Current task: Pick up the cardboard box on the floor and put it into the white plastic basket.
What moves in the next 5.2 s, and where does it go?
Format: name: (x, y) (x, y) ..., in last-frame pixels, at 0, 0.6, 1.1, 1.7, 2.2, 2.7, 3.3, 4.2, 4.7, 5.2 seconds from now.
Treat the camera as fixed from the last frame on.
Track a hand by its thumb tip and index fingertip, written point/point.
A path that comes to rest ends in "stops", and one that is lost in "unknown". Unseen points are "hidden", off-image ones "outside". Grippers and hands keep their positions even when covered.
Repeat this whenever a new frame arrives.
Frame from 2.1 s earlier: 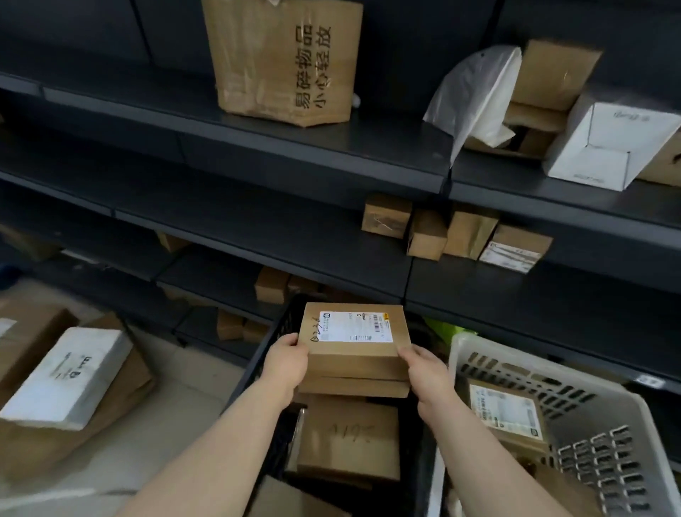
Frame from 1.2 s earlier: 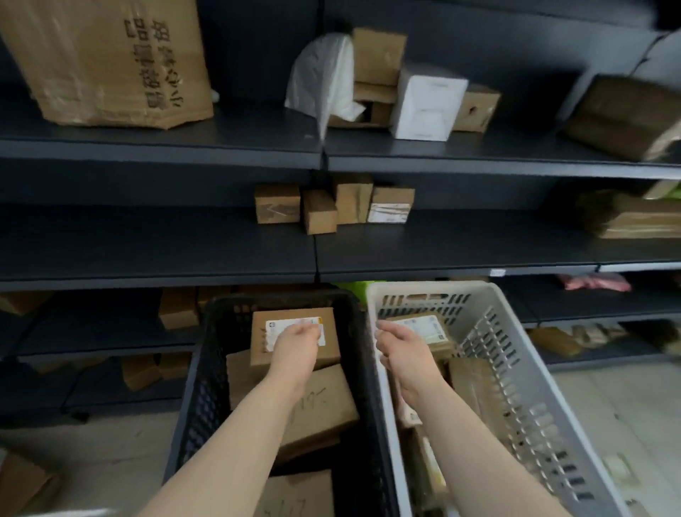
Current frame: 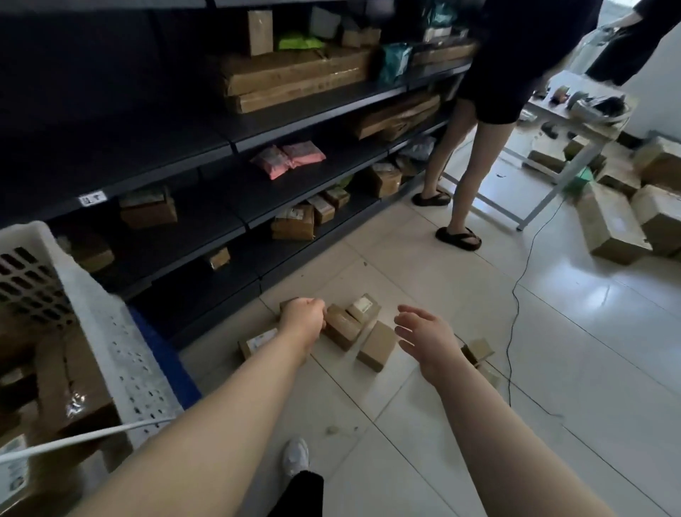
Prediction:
cardboard box marked 2618: (342, 325) (342, 325) (342, 325) (339, 336) (333, 339) (331, 339) (331, 339) (335, 347) (337, 352) (336, 305)
cardboard box with white and blue barcode label: (377, 345) (377, 345) (377, 345) (377, 345) (379, 348) (386, 356) (378, 335) (338, 339) (339, 330) (336, 275)
left hand: (319, 305)/(328, 311) (328, 288)/(333, 288) (324, 317)/(322, 316) (321, 321)/(318, 321) (349, 351)/(353, 352) (365, 355)/(370, 357) (355, 323)/(363, 329) (323, 326)/(325, 327) (324, 324)/(327, 326) (318, 269)/(324, 276)
right hand: (400, 319)/(395, 309) (380, 294)/(378, 292) (363, 327)/(364, 328) (360, 326)/(358, 328) (379, 327)/(378, 323) (389, 321)/(392, 330) (400, 315)/(397, 321) (355, 329)/(352, 327) (351, 322)/(348, 328) (355, 267)/(352, 275)

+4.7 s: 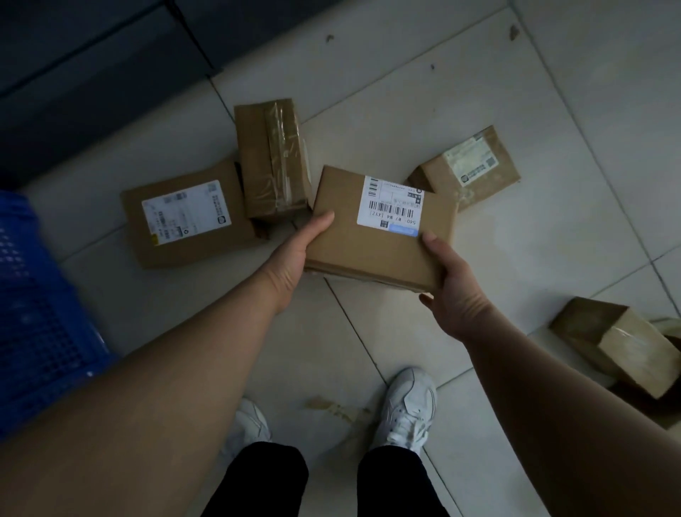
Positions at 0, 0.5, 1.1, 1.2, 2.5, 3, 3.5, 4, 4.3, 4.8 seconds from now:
cardboard box marked 2618: (362, 280) (350, 234) hidden hidden hidden hidden hidden hidden hidden hidden

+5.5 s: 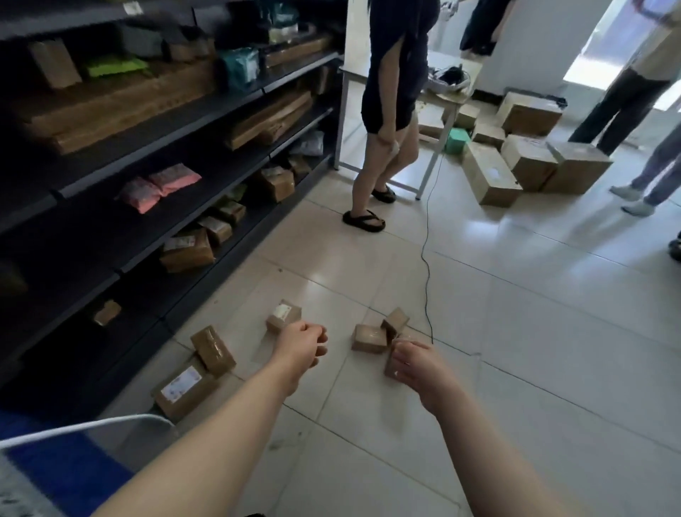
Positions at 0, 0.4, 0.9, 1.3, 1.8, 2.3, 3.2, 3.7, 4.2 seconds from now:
small taped cardboard box with large white label: (369, 338) (369, 338) (369, 338) (370, 336) (362, 332) (358, 330) (359, 326) (369, 312) (369, 312)
left hand: (317, 327)/(325, 333) (360, 285)/(366, 286) (357, 301)/(360, 300) (356, 322)/(360, 323) (347, 324)/(351, 327) (342, 327)/(348, 325) (344, 322)/(349, 324) (353, 313)/(349, 312) (382, 310)/(385, 317)
right hand: (397, 353)/(389, 347) (424, 309)/(417, 303) (402, 313)/(399, 312) (385, 330)/(389, 332) (378, 331)/(376, 330) (370, 337)/(370, 333) (374, 330)/(367, 340) (391, 316)/(387, 315) (408, 315)/(402, 314)

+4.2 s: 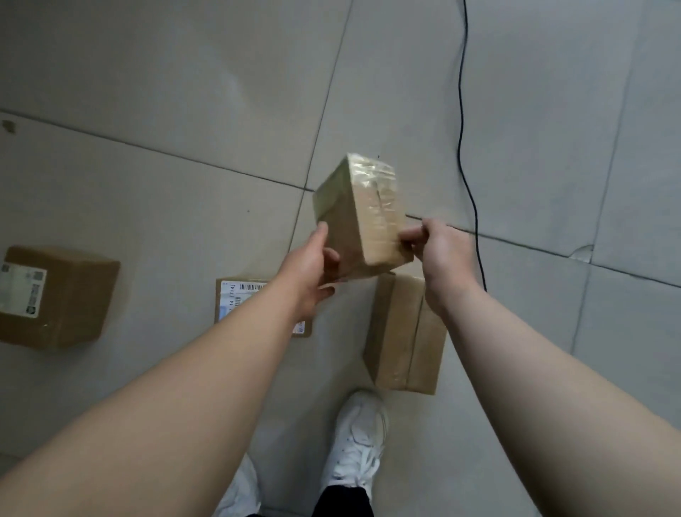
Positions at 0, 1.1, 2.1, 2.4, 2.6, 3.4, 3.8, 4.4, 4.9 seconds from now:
taped cardboard box with white and pale yellow label: (362, 217) (269, 301) hidden hidden hidden hidden hidden hidden hidden
left hand: (330, 225)/(341, 252) (186, 269)/(247, 281) unknown
right hand: (420, 227)/(397, 235) (288, 308)/(299, 294) unknown

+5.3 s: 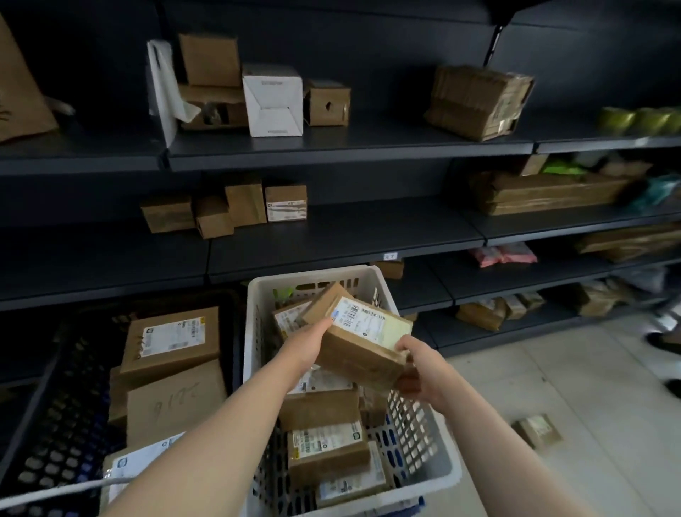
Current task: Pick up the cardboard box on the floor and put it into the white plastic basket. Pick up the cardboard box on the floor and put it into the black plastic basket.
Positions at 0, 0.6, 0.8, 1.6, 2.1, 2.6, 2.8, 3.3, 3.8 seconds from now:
taped cardboard box with white and pale yellow label: (364, 339) (398, 374) (392, 392) (370, 391) (370, 391) hidden hidden hidden hidden
taped cardboard box with label over its edge: (475, 435) (475, 435) (475, 435) (475, 435) (475, 435) (475, 435) (475, 435) (461, 406) (483, 404)
left hand: (329, 314)/(330, 327) (375, 344)/(372, 340) (380, 339)/(367, 332) (605, 414)/(613, 425) (562, 417)/(572, 420) (484, 390)/(490, 393) (467, 388)/(472, 392) (457, 382)/(451, 378) (460, 384)/(462, 392)
right hand: (393, 349)/(393, 357) (434, 398)/(434, 402) (439, 401)/(438, 407) (680, 474)/outside (634, 447)/(626, 456) (537, 413)/(531, 409) (501, 412)/(496, 413) (475, 412)/(471, 416) (507, 401)/(502, 403)

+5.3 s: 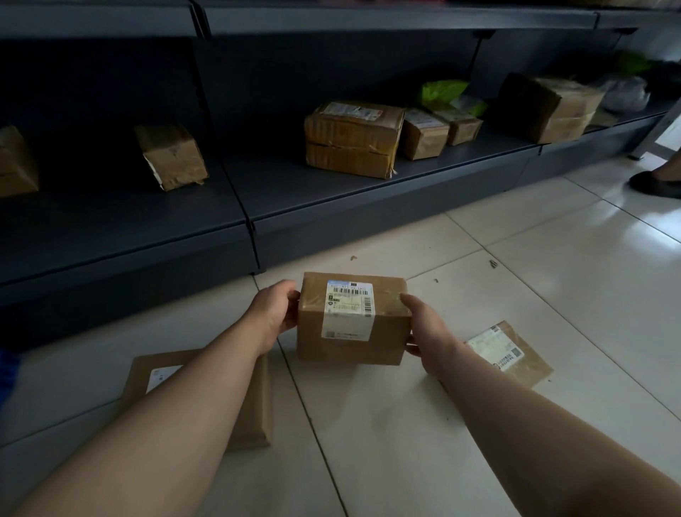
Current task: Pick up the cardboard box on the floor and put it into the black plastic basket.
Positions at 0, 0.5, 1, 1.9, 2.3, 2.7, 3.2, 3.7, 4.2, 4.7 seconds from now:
taped cardboard box with label over its edge: (352, 318) (344, 342) (344, 342) (344, 342) (344, 342) (320, 303) hidden hidden hidden hidden
cardboard box marked 2612: (181, 394) (181, 394) (165, 321) (336, 263) (352, 285) (330, 263) outside hidden hidden hidden
left hand: (293, 287)/(305, 300) (180, 318)/(174, 334) (78, 278)/(104, 310) (266, 249)/(265, 268) (296, 273)/(312, 285) (273, 260)/(293, 267) (114, 41)/(175, 106) unknown
right hand: (402, 297)/(393, 307) (289, 318)/(280, 326) (261, 290)/(248, 298) (417, 256)/(406, 265) (411, 278)/(399, 294) (385, 271)/(371, 282) (420, 85)/(379, 133) unknown

